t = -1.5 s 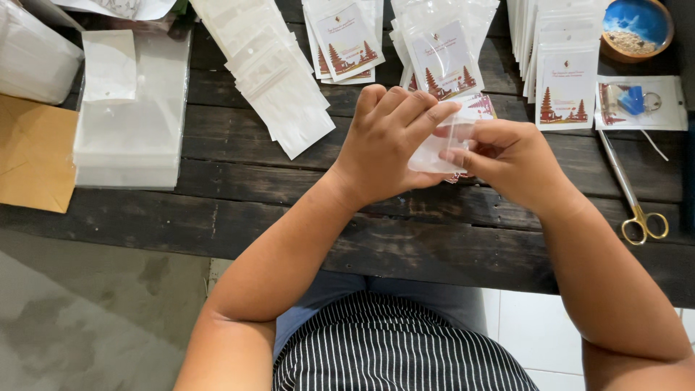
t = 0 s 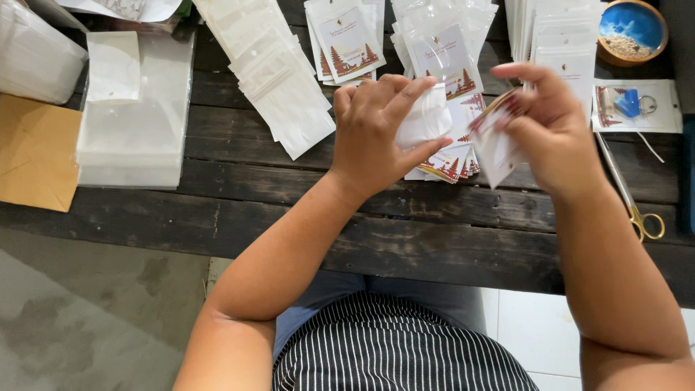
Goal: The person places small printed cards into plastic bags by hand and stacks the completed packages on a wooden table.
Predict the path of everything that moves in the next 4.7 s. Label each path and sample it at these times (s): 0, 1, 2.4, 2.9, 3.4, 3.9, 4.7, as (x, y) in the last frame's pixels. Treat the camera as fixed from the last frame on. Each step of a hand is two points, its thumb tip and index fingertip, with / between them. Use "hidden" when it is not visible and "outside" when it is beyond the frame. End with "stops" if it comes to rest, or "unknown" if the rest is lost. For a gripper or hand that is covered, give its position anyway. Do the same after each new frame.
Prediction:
clear plastic zip bag: (420, 117) (424, 122) (411, 114) (416, 127) (422, 128) (414, 112) (423, 134)
printed card with red temple design: (500, 136) (469, 108) (463, 102) (458, 121) (449, 128) (445, 106) (420, 134)
left hand: (452, 141)/(431, 82) (452, 145)/(443, 101) (442, 144)/(423, 74) (440, 155)/(431, 92) (444, 160)/(435, 94) (442, 144)/(422, 73) (454, 159)/(443, 93)
right hand: (501, 121)/(495, 82) (447, 147)/(473, 114) (459, 130)/(471, 99) (459, 142)/(463, 99) (450, 153)/(455, 107) (479, 111)/(482, 88) (463, 127)/(464, 154)

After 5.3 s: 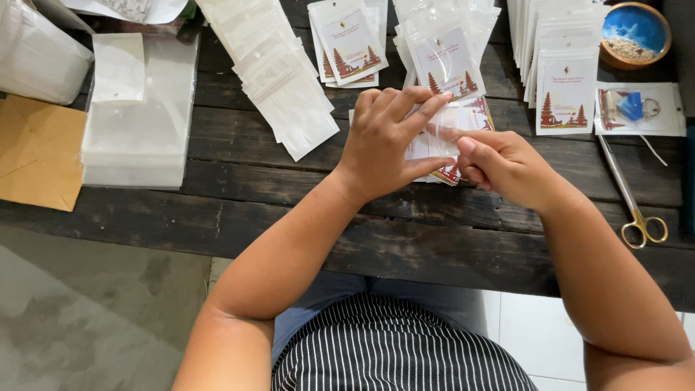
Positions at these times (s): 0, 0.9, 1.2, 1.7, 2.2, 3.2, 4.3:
clear plastic zip bag: (426, 135) (370, 63) (379, 22) stops
printed card with red temple design: (415, 135) (367, 74) (377, 29) stops
clear plastic zip bag: (282, 88) (282, 88) (282, 88) (284, 87) (335, 78) (441, 96) (444, 124)
left hand: (455, 160)/(447, 95) (342, 71)/(339, 58) (346, 71)/(326, 37) (273, 103)/(227, 87) (306, 52)/(308, 47) (471, 147)/(442, 136) (448, 150)/(437, 156)
right hand: (460, 143)/(466, 174) (498, 90)/(495, 83) (499, 92)/(495, 86) (508, 90)/(501, 85) (498, 95)/(492, 93) (466, 128)/(478, 130) (458, 145)/(469, 152)

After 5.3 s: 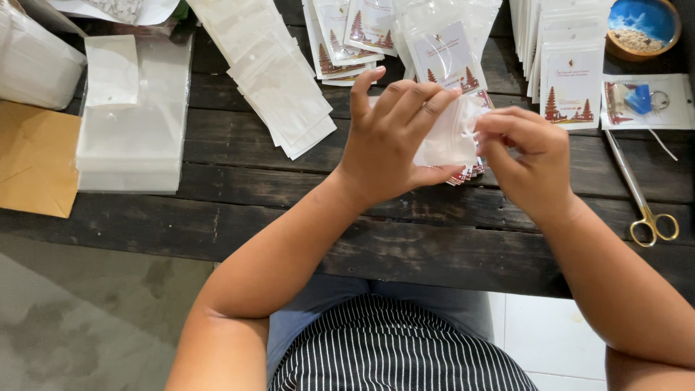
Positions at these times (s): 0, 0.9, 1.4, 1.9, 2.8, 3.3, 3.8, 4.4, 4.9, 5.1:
clear plastic zip bag: (440, 133) (445, 169) (444, 165) (445, 118) (428, 113) (441, 139) (443, 132) (450, 143) (425, 118) (419, 116)
printed card with red temple design: (476, 109) (476, 109) (476, 109) (476, 109) (476, 109) (497, 127) (472, 102) (483, 93) (491, 97) (482, 112)
left hand: (471, 167)/(454, 94) (459, 202)/(466, 147) (462, 200)/(465, 136) (484, 164)/(480, 95) (454, 133)/(435, 76) (464, 178)/(456, 108) (468, 163)/(454, 110) (474, 181)/(463, 110) (452, 153)/(438, 88) (448, 149)/(434, 83)
right hand: (487, 132)/(475, 132) (453, 197)/(479, 190) (449, 190)/(477, 183) (481, 160)/(454, 108) (486, 117)/(500, 86) (499, 109)/(496, 96) (469, 144)/(499, 117) (476, 134)/(492, 103) (478, 125)/(512, 68) (475, 130)/(492, 85)

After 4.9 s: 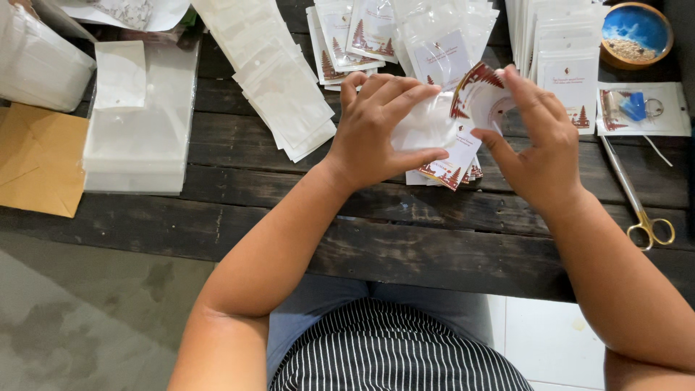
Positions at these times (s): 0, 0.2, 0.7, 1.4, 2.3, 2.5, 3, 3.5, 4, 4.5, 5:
clear plastic zip bag: (424, 123) (418, 121) (418, 119) (423, 125) (426, 124) (429, 128) (428, 122) (432, 127) (436, 132) (444, 111) (348, 41)
printed card with red temple design: (481, 98) (473, 112) (467, 119) (464, 121) (438, 123) (432, 128) (423, 123) (421, 128) (420, 133) (431, 115) (352, 51)
left hand: (449, 156)/(436, 94) (446, 153)/(432, 89) (445, 152)/(432, 84) (451, 159)/(442, 87) (457, 159)/(445, 86) (460, 160)/(449, 90) (457, 150)/(443, 81) (459, 156)/(448, 91) (464, 164)/(456, 96) (431, 122)/(422, 89) (338, 68)/(323, 37)
right hand: (475, 130)/(507, 75) (472, 135)/(488, 91) (469, 136)/(477, 103) (459, 153)/(499, 84) (490, 128)/(481, 111) (486, 131)/(475, 114) (459, 159)/(462, 109) (451, 173)/(450, 121) (448, 175)/(444, 130) (480, 124)/(474, 105) (484, 112)/(484, 91)

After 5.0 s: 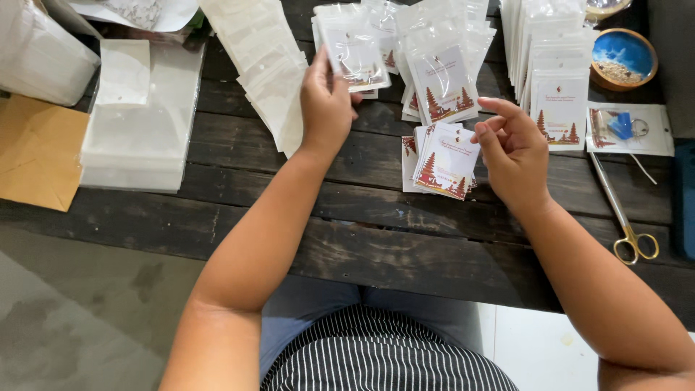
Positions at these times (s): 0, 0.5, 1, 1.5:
clear plastic zip bag: (353, 51) (364, 41) stops
printed card with red temple design: (356, 61) (366, 49) stops
clear plastic zip bag: (278, 96) (278, 96) (272, 101) (351, 127)
left hand: (342, 77)/(328, 46) (312, 74)/(277, 58) (270, 97)/(236, 78) (361, 88)/(379, 86)
right hand: (481, 125)/(482, 104) (492, 118)/(493, 100) (497, 111)/(497, 98) (481, 113)/(482, 100)

